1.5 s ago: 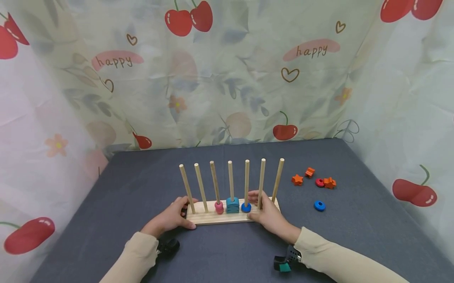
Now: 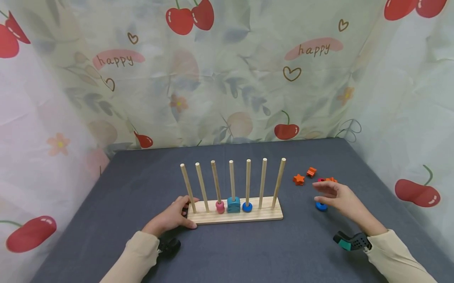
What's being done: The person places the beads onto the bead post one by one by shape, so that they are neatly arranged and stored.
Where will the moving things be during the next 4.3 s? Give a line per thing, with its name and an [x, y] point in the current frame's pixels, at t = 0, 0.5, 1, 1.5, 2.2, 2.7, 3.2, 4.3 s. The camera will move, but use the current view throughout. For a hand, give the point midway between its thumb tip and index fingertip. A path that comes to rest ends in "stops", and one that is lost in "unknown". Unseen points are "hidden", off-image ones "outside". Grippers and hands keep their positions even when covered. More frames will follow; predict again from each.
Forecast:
blue round bead: [321, 206] [320, 205] [320, 203] [314, 186] [305, 164] [294, 153] [273, 151] [250, 158]
right hand: [309, 189] [311, 200] [312, 202] [305, 184] [298, 164] [290, 154] [271, 153] [248, 159]

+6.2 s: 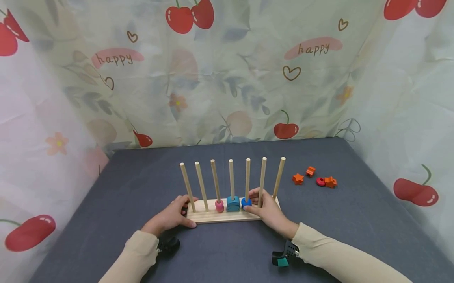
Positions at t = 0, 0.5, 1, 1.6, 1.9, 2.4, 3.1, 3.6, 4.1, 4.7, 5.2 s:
red round bead: [321, 182] [321, 182] [321, 182] [321, 182] [321, 182] [321, 182] [321, 182] [320, 180] [320, 178] [319, 159] [307, 145]
right hand: [246, 199] [246, 200] [246, 200] [263, 207] [284, 197] [318, 166] [314, 174] [313, 179] [313, 177] [310, 159] [300, 144]

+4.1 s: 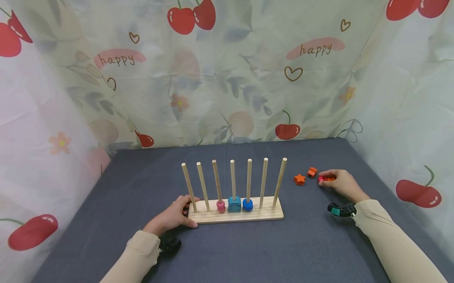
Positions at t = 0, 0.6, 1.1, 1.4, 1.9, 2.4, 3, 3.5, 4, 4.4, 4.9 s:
red round bead: [321, 179] [321, 160] [308, 146] [298, 144] [272, 149] [253, 155] [249, 161] [249, 169] [248, 188] [247, 198] [248, 200]
right hand: [314, 178] [312, 160] [302, 145] [292, 144] [269, 150] [251, 157] [247, 162] [248, 168] [247, 187] [247, 196] [246, 197]

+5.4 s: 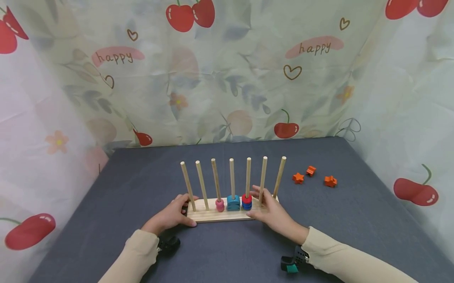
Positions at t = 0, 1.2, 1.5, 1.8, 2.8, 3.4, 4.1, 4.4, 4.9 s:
orange star bead: [298, 178] [298, 178] [298, 178] [298, 178] [293, 163] [294, 150] [285, 141] [277, 144] [270, 150]
right hand: [249, 197] [294, 173] [294, 170] [294, 175] [292, 158] [291, 146] [280, 140] [275, 144] [268, 148]

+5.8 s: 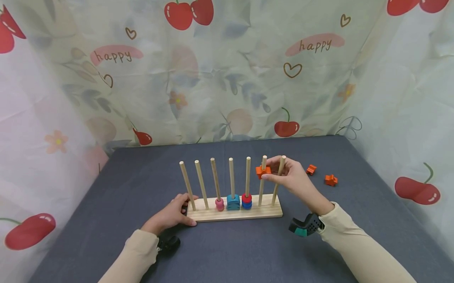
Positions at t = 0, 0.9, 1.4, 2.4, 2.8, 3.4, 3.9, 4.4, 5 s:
orange star bead: [263, 171] [260, 202] stops
orange star bead: [331, 180] [331, 180] [331, 180] [331, 180] [331, 180] [331, 179] [323, 166] [311, 155] [298, 143]
right hand: [261, 170] [260, 200] [260, 201] [307, 170] [323, 170] [325, 177] [317, 164] [306, 154] [295, 142]

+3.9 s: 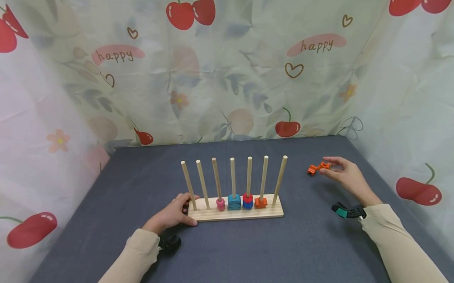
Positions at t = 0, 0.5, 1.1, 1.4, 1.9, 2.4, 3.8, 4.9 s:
orange star bead: [324, 167] [313, 156] [300, 143] [287, 143] [272, 150] [266, 158] [261, 197] [261, 197]
right hand: [318, 164] [307, 154] [296, 142] [286, 143] [270, 148] [264, 156] [261, 195] [302, 165]

